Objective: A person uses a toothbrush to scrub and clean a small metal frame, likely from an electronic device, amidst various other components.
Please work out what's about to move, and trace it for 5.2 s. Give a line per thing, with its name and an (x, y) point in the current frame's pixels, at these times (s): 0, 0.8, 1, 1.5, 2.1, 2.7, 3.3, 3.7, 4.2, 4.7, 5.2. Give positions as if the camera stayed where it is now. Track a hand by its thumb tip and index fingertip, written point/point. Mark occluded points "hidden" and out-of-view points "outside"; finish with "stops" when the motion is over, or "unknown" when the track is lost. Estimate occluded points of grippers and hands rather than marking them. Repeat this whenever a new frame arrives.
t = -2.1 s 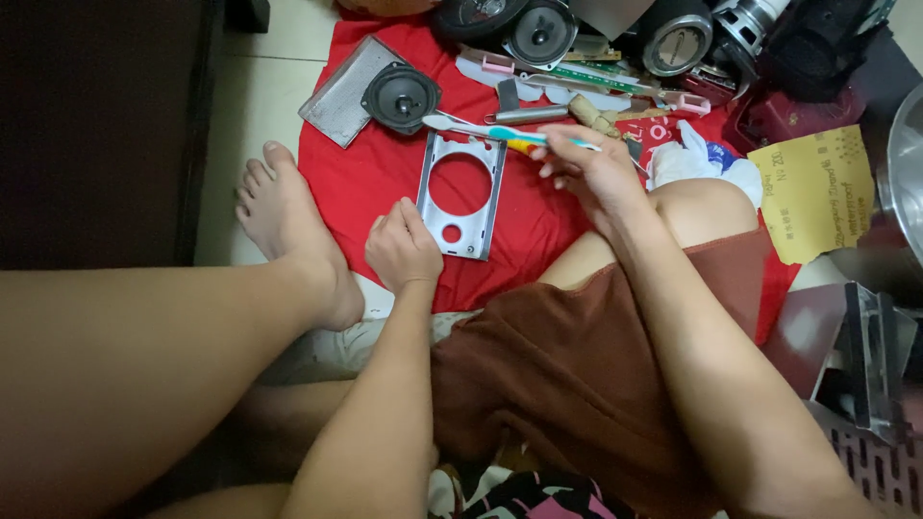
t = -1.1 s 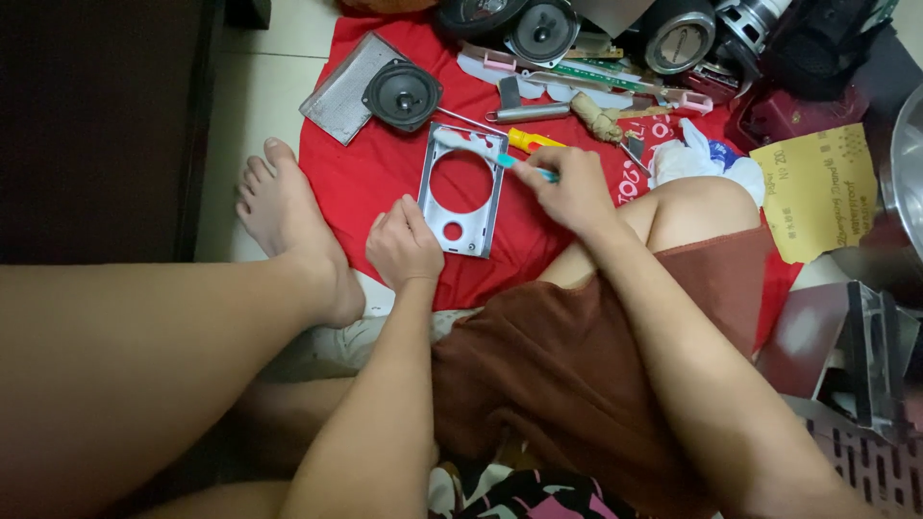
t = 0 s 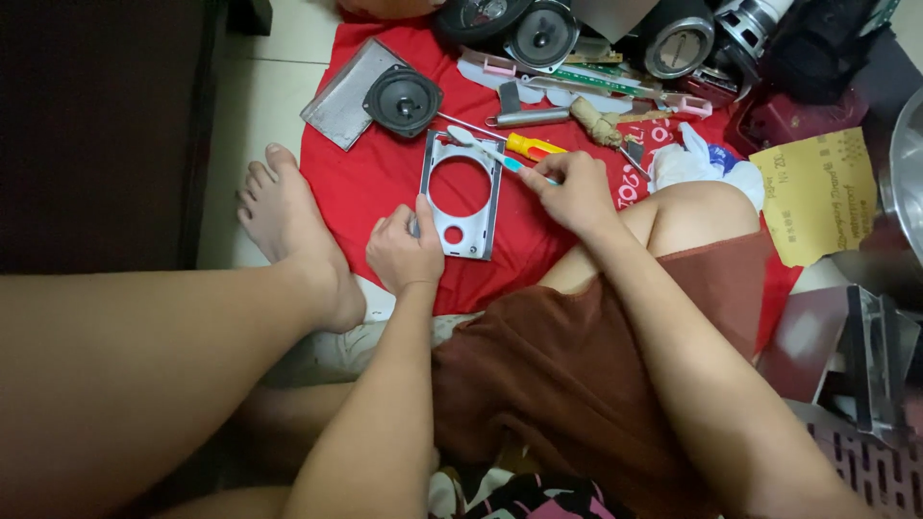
white and teal toothbrush: (519, 169) (517, 175) (528, 174) (536, 175) (553, 168) (529, 168) (534, 171) (546, 163) (539, 160) (563, 141) (561, 173)
right hand: (527, 176)/(532, 180) (519, 181)/(526, 183) (534, 180)/(539, 181) (538, 175)/(545, 184) (529, 157)/(560, 179) (527, 170)/(538, 174) (529, 167)/(547, 180) (534, 157)/(557, 171) (528, 158)/(552, 169) (555, 142)/(574, 151) (550, 178)/(568, 175)

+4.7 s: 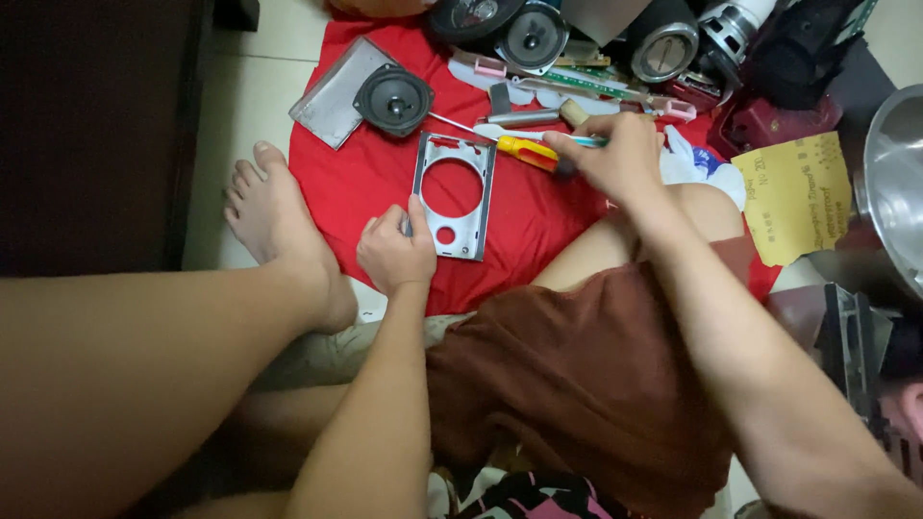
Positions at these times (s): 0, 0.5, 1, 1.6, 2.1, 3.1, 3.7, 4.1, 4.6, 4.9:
white and teal toothbrush: (557, 138) (555, 170) (561, 183) (558, 166) (553, 161) (549, 177) (553, 163) (558, 168) (558, 165) (547, 195)
right hand: (550, 139)/(568, 148) (544, 176)/(561, 173) (551, 190)/(566, 181) (556, 171)/(572, 174) (549, 164)/(564, 170) (542, 181)/(557, 184) (544, 161)/(563, 170) (546, 164)/(571, 177) (547, 161)/(573, 177) (532, 198)/(559, 206)

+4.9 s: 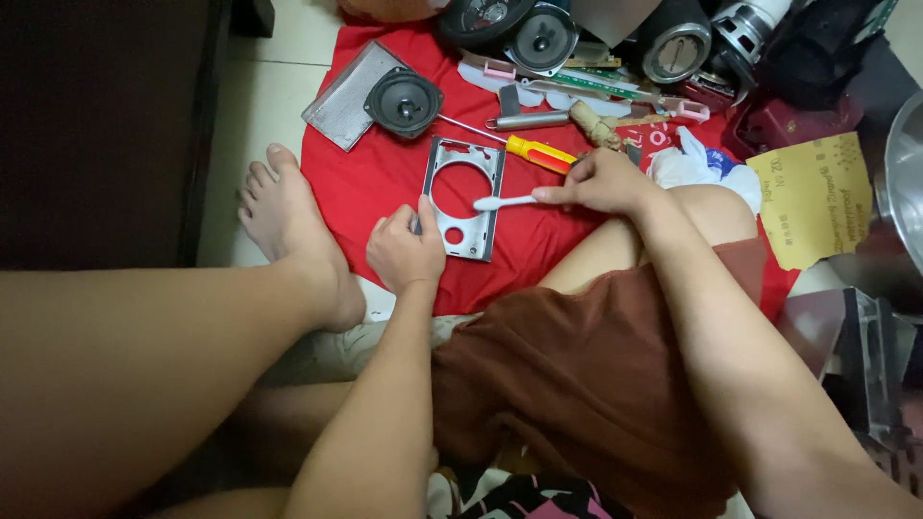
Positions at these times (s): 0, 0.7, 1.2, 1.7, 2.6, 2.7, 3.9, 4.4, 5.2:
white and teal toothbrush: (554, 196) (548, 181) (546, 191) (545, 196) (547, 198) (549, 207) (564, 190) (557, 198) (539, 154)
right hand: (539, 198)/(566, 207) (534, 183)/(562, 200) (538, 193)/(556, 202) (532, 202)/(554, 210) (539, 203)/(558, 201) (544, 210)/(566, 211) (559, 191)/(583, 197) (548, 203)/(569, 206) (534, 154)/(557, 167)

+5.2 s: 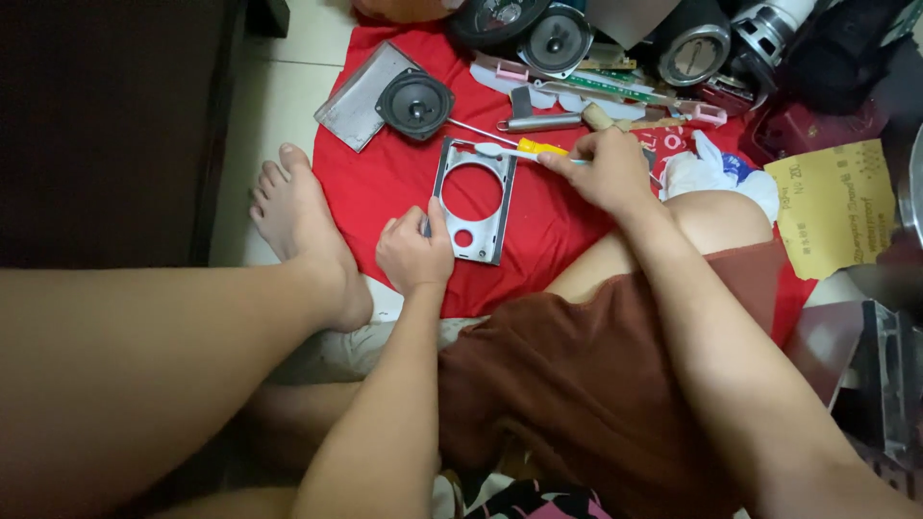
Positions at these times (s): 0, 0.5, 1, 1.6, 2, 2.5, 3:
white and teal toothbrush: (552, 159) (543, 162) stops
right hand: (548, 159)/(570, 171) (541, 161)/(561, 175) (542, 160)/(563, 175) (538, 165)/(561, 179) (539, 163)/(563, 182) stops

